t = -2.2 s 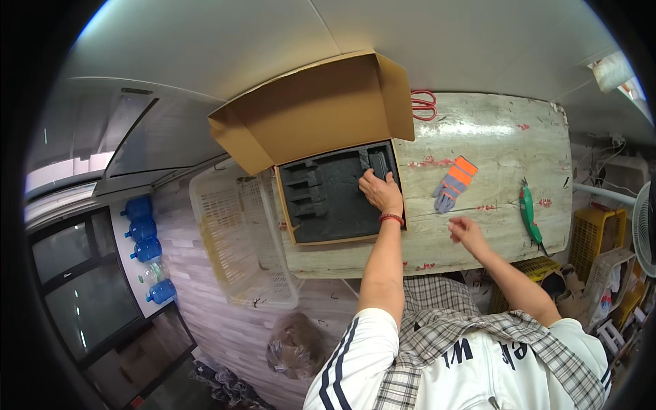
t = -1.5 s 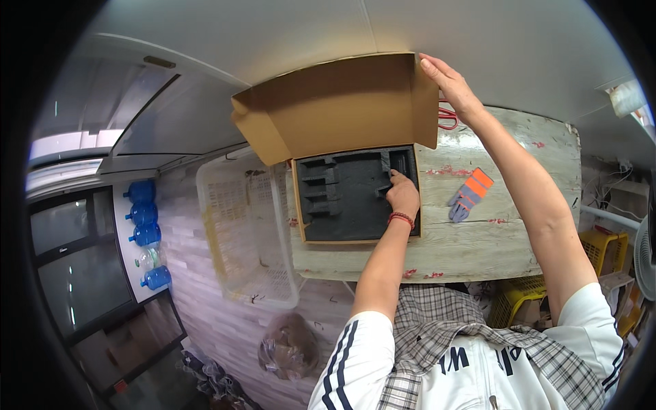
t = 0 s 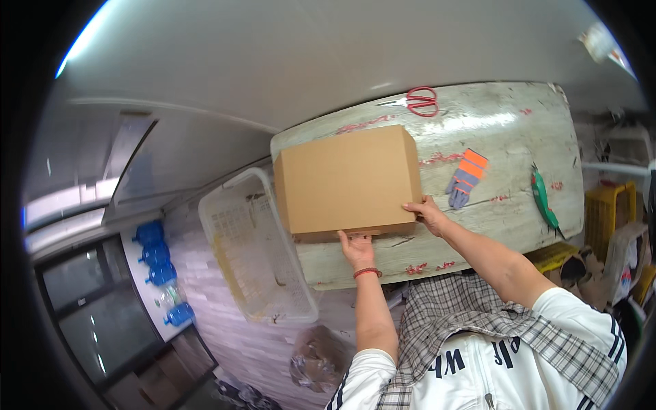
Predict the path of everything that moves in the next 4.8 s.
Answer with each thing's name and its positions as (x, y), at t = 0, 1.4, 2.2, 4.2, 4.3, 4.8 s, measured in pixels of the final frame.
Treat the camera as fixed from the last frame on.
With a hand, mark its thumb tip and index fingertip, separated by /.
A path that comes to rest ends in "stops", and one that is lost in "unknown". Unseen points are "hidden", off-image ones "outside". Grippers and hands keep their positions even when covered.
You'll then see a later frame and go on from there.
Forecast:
brown cardboard box: (348, 182) (354, 213) (532, 221) (611, 219) (609, 216) (597, 182)
left hand: (337, 232)/(344, 225) (321, 248)/(337, 241) (529, 267)/(519, 250) (578, 256)/(569, 247) (572, 260)/(566, 250) (503, 293)/(501, 289)
right hand: (404, 206)/(411, 198) (408, 236)/(425, 220) (553, 294)/(543, 269) (612, 261)/(602, 263) (613, 257)/(602, 259) (611, 219)/(601, 223)

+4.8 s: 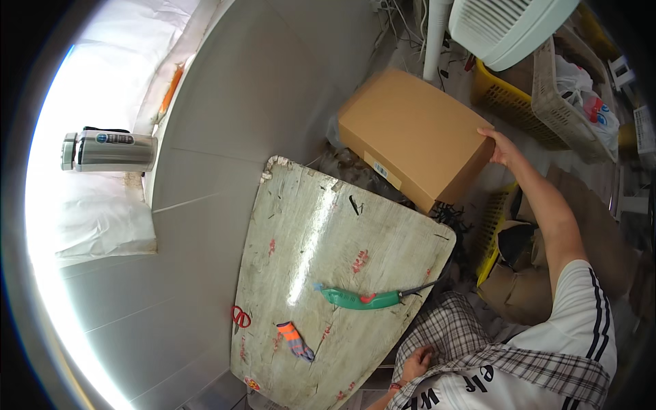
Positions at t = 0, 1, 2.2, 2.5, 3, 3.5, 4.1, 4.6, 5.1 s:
brown cardboard box: (415, 138) (392, 139) (381, 146) stops
grey and orange work glove: (295, 341) (295, 341) (295, 341) (295, 341) (295, 341) (295, 341) (339, 399) (350, 393) (335, 407)
left hand: (429, 354)/(429, 347) (426, 362)/(431, 357) outside outside outside outside (344, 397)/(343, 392) outside outside
right hand: (478, 127)/(477, 132) (417, 160)/(417, 167) (494, 330)/(496, 324) (508, 315)/(511, 308) (492, 346)/(500, 339) (298, 312)/(294, 304) (344, 402)/(341, 403) (364, 388)/(366, 384) outside

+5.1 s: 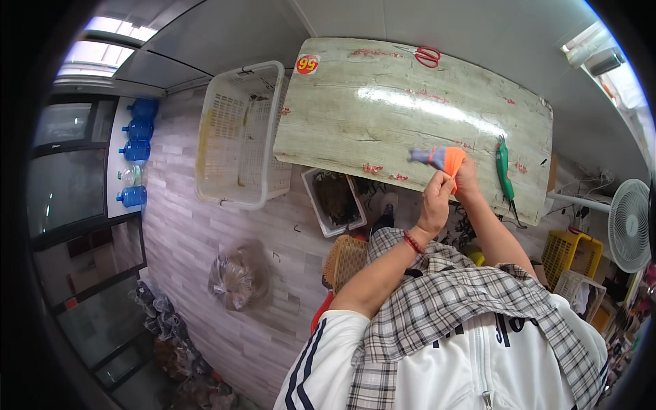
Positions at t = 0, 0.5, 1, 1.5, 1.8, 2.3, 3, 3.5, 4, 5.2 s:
grey and orange work glove: (439, 159) (444, 140) (427, 154) (432, 161) (444, 152) (441, 148) (432, 160) (442, 160) (444, 162) (434, 155)
small white bin of scraps: (334, 200) (334, 200) (334, 200) (334, 200) (334, 200) (334, 200) (334, 200) (340, 187) (336, 180) (336, 180)
large white plastic basket: (242, 135) (242, 135) (242, 135) (242, 135) (242, 135) (242, 135) (242, 135) (242, 135) (242, 135) (262, 206)
left hand: (450, 181)/(450, 187) (455, 170)/(451, 175) (442, 185)/(443, 179) (464, 194)/(462, 192) (429, 172)/(428, 166) (428, 168)/(427, 164) (348, 198)/(345, 195) (337, 219)/(329, 227) (314, 191)/(303, 191) (294, 271)/(287, 268)
right hand: (442, 155)/(434, 155) (446, 123)/(436, 111) (431, 139)/(414, 130) (436, 132)/(410, 138) (463, 132)/(433, 115) (455, 132)/(434, 111) (406, 151)/(410, 140) (414, 151)/(416, 141) stops

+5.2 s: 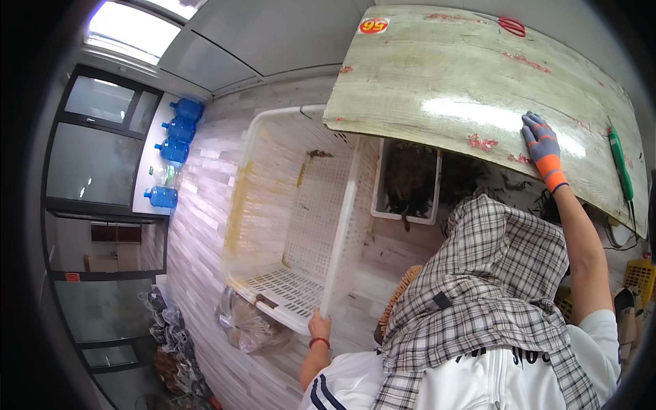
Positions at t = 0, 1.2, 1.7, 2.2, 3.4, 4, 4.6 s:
grey and orange work glove: (543, 149) (537, 320) hidden hidden (561, 361) (539, 328) (551, 322)
large white plastic basket: (297, 217) (313, 218) (313, 218) hidden hidden hidden hidden
left hand: (329, 316)/(320, 309) (386, 310)/(381, 294) (432, 259)/(433, 241) (456, 235)/(459, 221) (537, 286)/(545, 284) (515, 267)/(516, 268) (522, 269)/(519, 271)
right hand: (527, 128)/(527, 117) (530, 303)/(532, 304) (500, 315)/(500, 316) (508, 301)/(507, 303) (550, 343)/(549, 332) (526, 309)/(524, 308) (538, 309)/(538, 304)

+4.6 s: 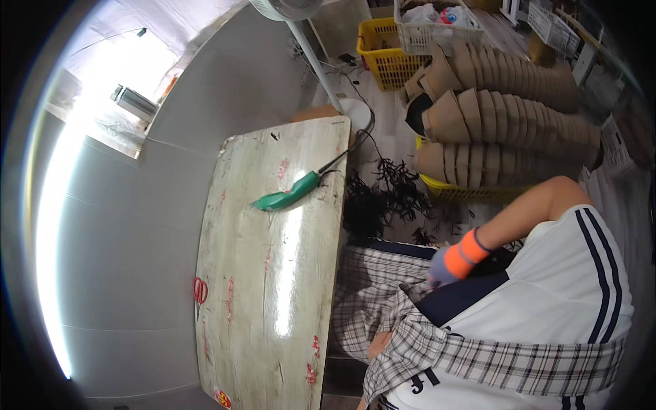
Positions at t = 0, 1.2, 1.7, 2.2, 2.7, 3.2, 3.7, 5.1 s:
grey and orange work glove: (457, 258) (545, 250) (551, 256) (557, 262) (562, 195) (604, 168) (609, 167) (625, 207)
long stack of tan shoe uppers: (507, 121) (507, 121) (507, 121) (507, 121) (507, 121) (519, 132) (520, 130) (540, 142)
left hand: (400, 331)/(405, 327) (348, 268)/(349, 260) (353, 277)/(353, 257) (340, 272)/(344, 254) (343, 245)/(345, 235) (426, 148)/(420, 144) (432, 128)/(432, 127) (475, 148)/(475, 138)
right hand: (442, 290)/(439, 284) (525, 263)/(528, 262) (544, 267)/(546, 267) (536, 270)/(538, 271) (560, 175)/(560, 184) (605, 149)/(593, 149) (593, 148)/(587, 141) (618, 184)/(615, 173)

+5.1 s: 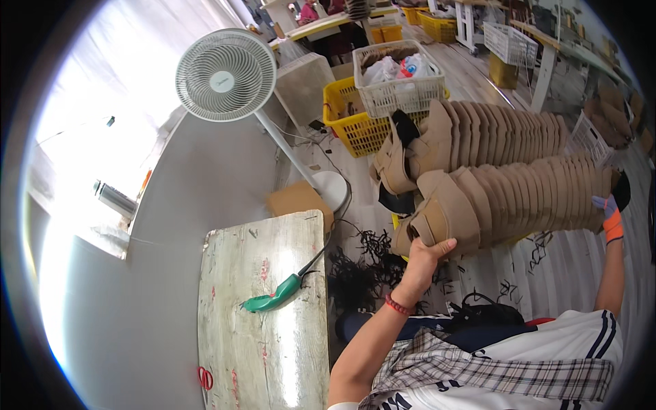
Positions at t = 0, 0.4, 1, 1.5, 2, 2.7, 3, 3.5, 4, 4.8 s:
grey and orange work glove: (610, 216) (616, 215) (605, 170) (250, 258) (239, 277) (302, 263) (310, 269) (321, 334) (370, 336) (388, 305)
long stack of tan shoe uppers: (518, 200) (520, 201) (426, 222) (209, 378) (208, 367) (219, 383) stops
single tan shoe upper: hidden hidden hidden hidden outside outside outside outside outside (283, 379)
green electric scissors: (273, 296) (273, 296) (273, 296) (273, 296) (271, 291) (269, 285) (277, 295) (286, 364) (296, 335) (296, 335)
left hand: (454, 239)/(454, 225) (460, 255)/(460, 243) (379, 364)/(373, 349) outside outside outside outside outside outside outside
right hand: (600, 198)/(595, 188) (606, 197)/(602, 187) (574, 151)/(568, 143) (232, 270)/(225, 275) (218, 295)/(222, 285) (290, 275)/(272, 262) (290, 291)/(289, 280) (305, 361)/(288, 346) (360, 358)/(356, 347) (369, 324)/(370, 314)

